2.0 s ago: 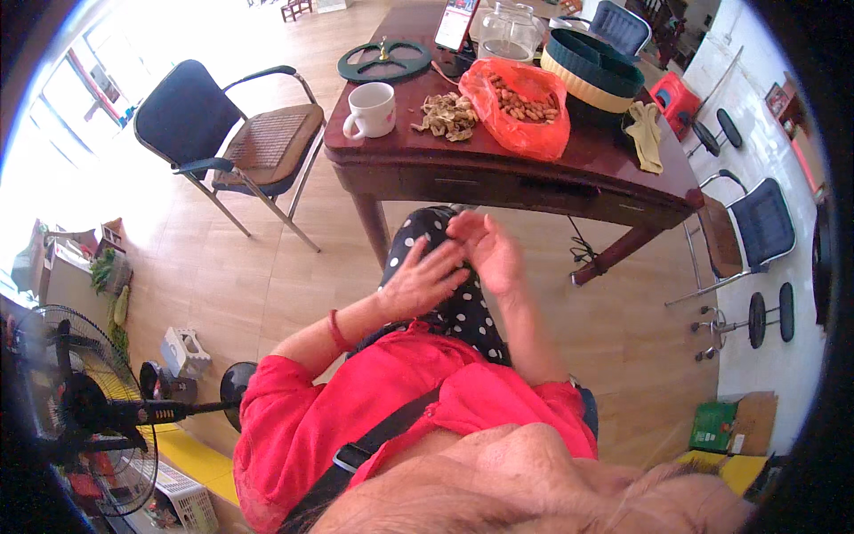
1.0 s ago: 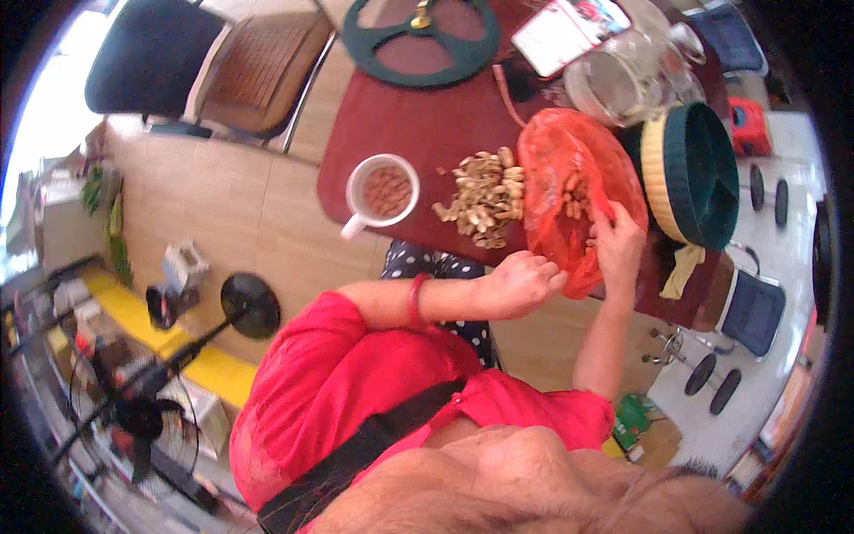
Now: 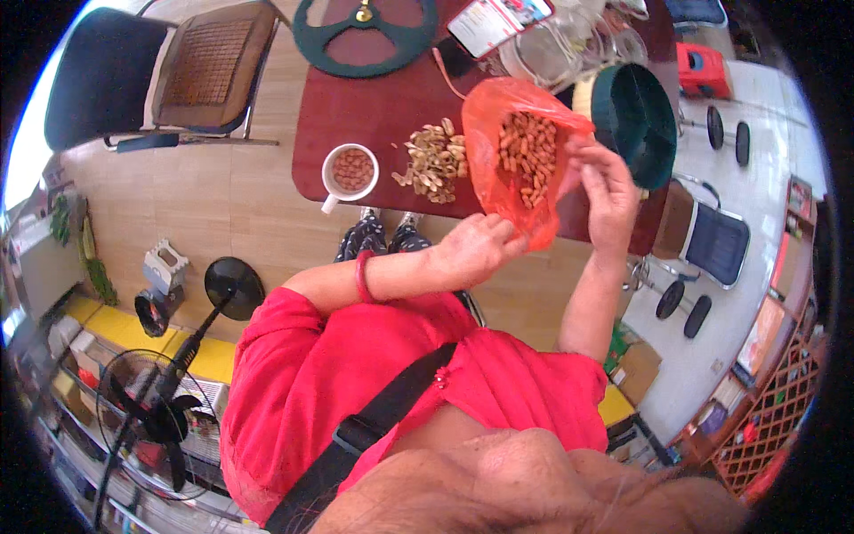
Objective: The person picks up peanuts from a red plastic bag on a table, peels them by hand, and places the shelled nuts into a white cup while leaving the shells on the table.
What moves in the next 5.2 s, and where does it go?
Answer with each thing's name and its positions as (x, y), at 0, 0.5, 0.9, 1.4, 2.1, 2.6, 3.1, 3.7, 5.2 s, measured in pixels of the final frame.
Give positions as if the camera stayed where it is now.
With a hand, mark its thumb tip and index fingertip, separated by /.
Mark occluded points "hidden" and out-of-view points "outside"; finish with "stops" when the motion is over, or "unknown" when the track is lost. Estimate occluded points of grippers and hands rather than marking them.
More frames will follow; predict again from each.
handful of unshelled peanuts: hidden hidden hidden (528, 184) (534, 191) (535, 195) (538, 204) (412, 272) (391, 286)
single peanut pod: hidden hidden hidden hidden hidden hidden hidden (413, 266) (380, 280)
left hand: (498, 259)/(521, 243) (498, 266)/(517, 252) (491, 270)/(514, 255) (458, 272)/(478, 254) (430, 274)/(435, 268) (438, 265)/(439, 260) (436, 264)/(438, 260) (384, 273)/(387, 264) (374, 279)/(380, 270)
right hand: (584, 165)/(581, 148) (510, 155)/(520, 129) (495, 157)/(499, 141) (527, 157)/(526, 151) (550, 174)/(530, 160) (554, 181)/(536, 171) (555, 199)/(540, 182) (421, 263)/(408, 257) (381, 286)/(381, 277)

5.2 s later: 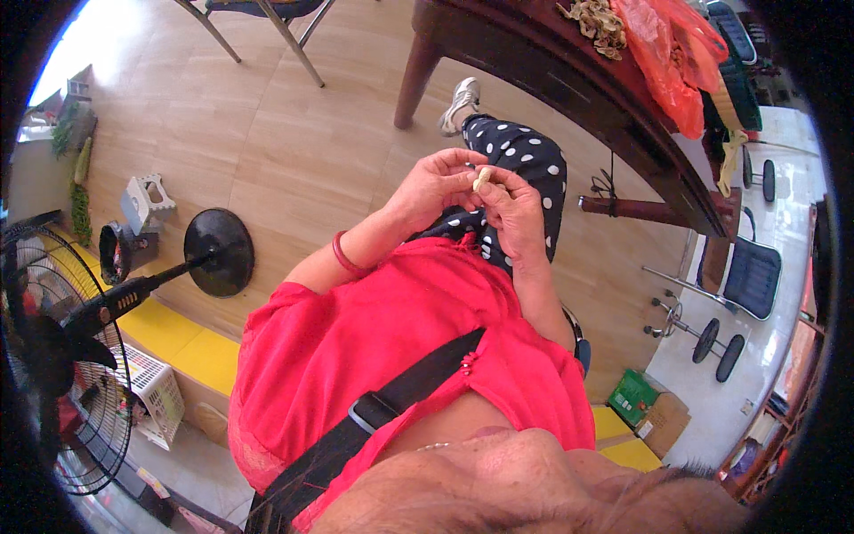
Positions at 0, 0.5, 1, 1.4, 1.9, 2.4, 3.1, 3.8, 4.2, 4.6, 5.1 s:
handful of unshelled peanuts: (499, 191) (514, 202) (520, 209) (518, 216) (508, 213) (517, 210) (522, 210) (560, 115) (561, 133) (562, 148) (542, 180)
single peanut pod: (482, 178) (495, 186) (500, 192) (499, 196) (494, 195) (496, 195) (498, 192) (538, 96) hidden hidden hidden
single peanut pod: hidden hidden hidden hidden hidden hidden hidden hidden hidden (548, 139) (529, 167)
left hand: (475, 172)/(484, 163) (485, 185)/(491, 180) (490, 195)/(500, 186) (490, 200)/(500, 189) (493, 197)/(497, 192) (486, 184)/(498, 187) (484, 181)/(499, 186) (509, 100)/(529, 110) outside (561, 50)/(555, 41) (520, 178)/(517, 165)
right hand: (485, 185)/(483, 175) (491, 193)/(493, 190) (498, 197)/(499, 194) (500, 205)/(498, 198) (494, 205)/(493, 200) (500, 203)/(498, 198) (502, 201)/(503, 193) (541, 105)/(540, 101) (621, 15)/(609, 14) (584, 130)/(567, 111) (562, 159)/(542, 133)

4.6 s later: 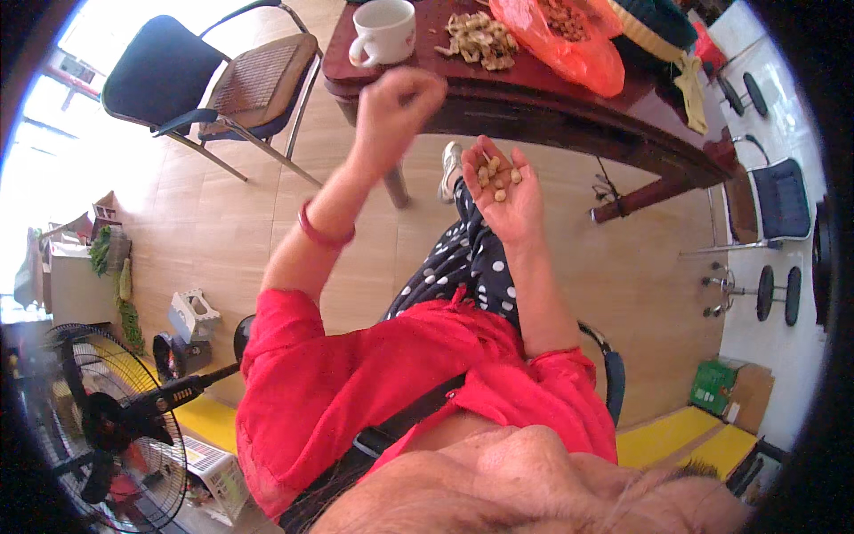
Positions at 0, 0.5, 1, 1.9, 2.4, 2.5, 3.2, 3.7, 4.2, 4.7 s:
handful of unshelled peanuts: (499, 178) (494, 215) (493, 220) (491, 230) (492, 223) (488, 223) (492, 227) (495, 228) (497, 228) (487, 241)
single peanut pod: (483, 175) (478, 208) (464, 215) (465, 218) (468, 210) (467, 215) (475, 219) (471, 215) (472, 223) (469, 226)
left hand: (441, 95)/(436, 89) (475, 221)/(467, 210) (453, 210)/(463, 210) (456, 219)/(456, 212) (459, 215)/(464, 208) (460, 217)/(466, 208) (468, 221)/(472, 216) (465, 216)/(472, 216) (455, 217)/(470, 215) (453, 217)/(472, 215)
right hand: (515, 151)/(487, 141) (506, 187)/(477, 173) (477, 212)/(470, 205) (463, 226)/(466, 221) (469, 219)/(470, 218) (469, 220)/(469, 217) (470, 224)/(471, 220) (472, 222)/(470, 221) (479, 227)/(474, 222) (478, 233)/(470, 221)

